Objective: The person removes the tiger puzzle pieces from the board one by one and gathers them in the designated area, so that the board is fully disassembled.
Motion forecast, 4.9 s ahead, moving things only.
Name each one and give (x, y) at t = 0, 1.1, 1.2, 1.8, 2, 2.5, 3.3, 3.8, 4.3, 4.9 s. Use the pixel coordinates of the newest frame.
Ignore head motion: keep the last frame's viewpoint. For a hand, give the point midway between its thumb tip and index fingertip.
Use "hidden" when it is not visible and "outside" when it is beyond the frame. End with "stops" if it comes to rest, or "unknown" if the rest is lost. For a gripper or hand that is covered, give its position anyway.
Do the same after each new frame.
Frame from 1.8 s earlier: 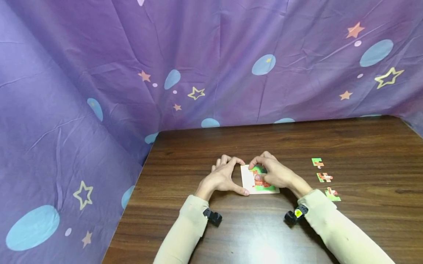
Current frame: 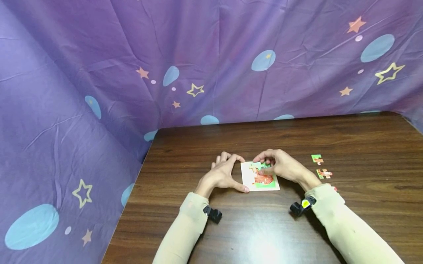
green and orange puzzle piece: (256, 166) (259, 162) (261, 155) (294, 137) (302, 138) (305, 144) (300, 157) stops
right hand: (262, 167) (263, 162) (267, 155) (299, 138) (306, 138) (309, 144) (304, 155) stops

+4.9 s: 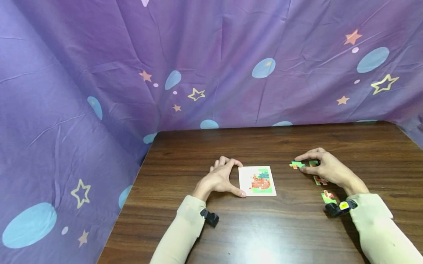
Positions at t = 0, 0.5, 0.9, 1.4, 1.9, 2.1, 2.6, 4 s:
right hand: (301, 163) (301, 163) (301, 161) (306, 149) (300, 137) (294, 134) (273, 145) (260, 178)

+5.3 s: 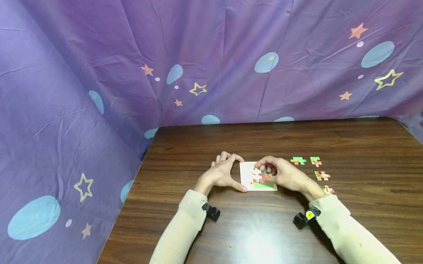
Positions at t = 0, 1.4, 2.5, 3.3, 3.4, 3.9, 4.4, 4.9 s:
orange and white puzzle piece: (257, 175) (258, 174) (287, 143) (311, 153) (312, 157) (308, 170) (306, 174) (305, 174)
right hand: (263, 174) (263, 171) (291, 141) (315, 151) (315, 154) (313, 166) (311, 170) (309, 171)

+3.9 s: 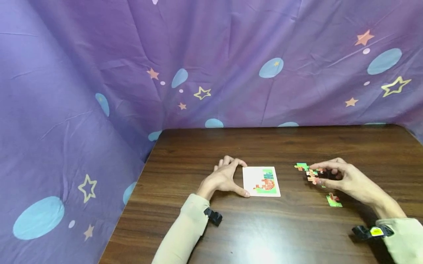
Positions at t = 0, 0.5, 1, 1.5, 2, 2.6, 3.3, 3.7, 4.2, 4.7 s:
right hand: (318, 172) (315, 176) (314, 177) (312, 177) (312, 178) (314, 178) (317, 171) (312, 161) (290, 151) (277, 158)

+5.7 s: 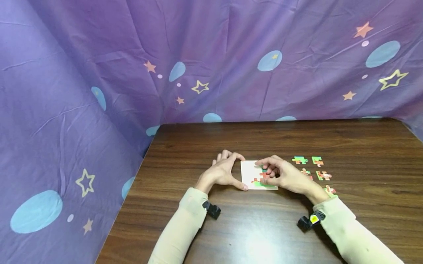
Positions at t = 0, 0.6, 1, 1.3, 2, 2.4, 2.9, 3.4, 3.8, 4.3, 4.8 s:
orange puzzle piece with green edge: (258, 183) (258, 182) (258, 182) (258, 182) (258, 182) (259, 181) (259, 180) (261, 173) (274, 159) (299, 154) (313, 162)
right hand: (263, 172) (262, 180) (261, 182) (262, 182) (262, 181) (263, 181) (263, 178) (266, 172) (278, 159) (302, 153) (316, 162)

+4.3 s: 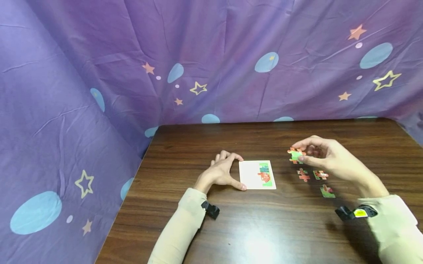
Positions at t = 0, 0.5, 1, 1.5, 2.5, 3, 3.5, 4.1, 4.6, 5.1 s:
orange puzzle piece with green edge: (296, 154) (310, 162) (314, 174) (311, 185) (310, 188) stops
right hand: (299, 152) (313, 161) (316, 172) (314, 181) (315, 185) (314, 185) (314, 186) (316, 183) (321, 169) (315, 144)

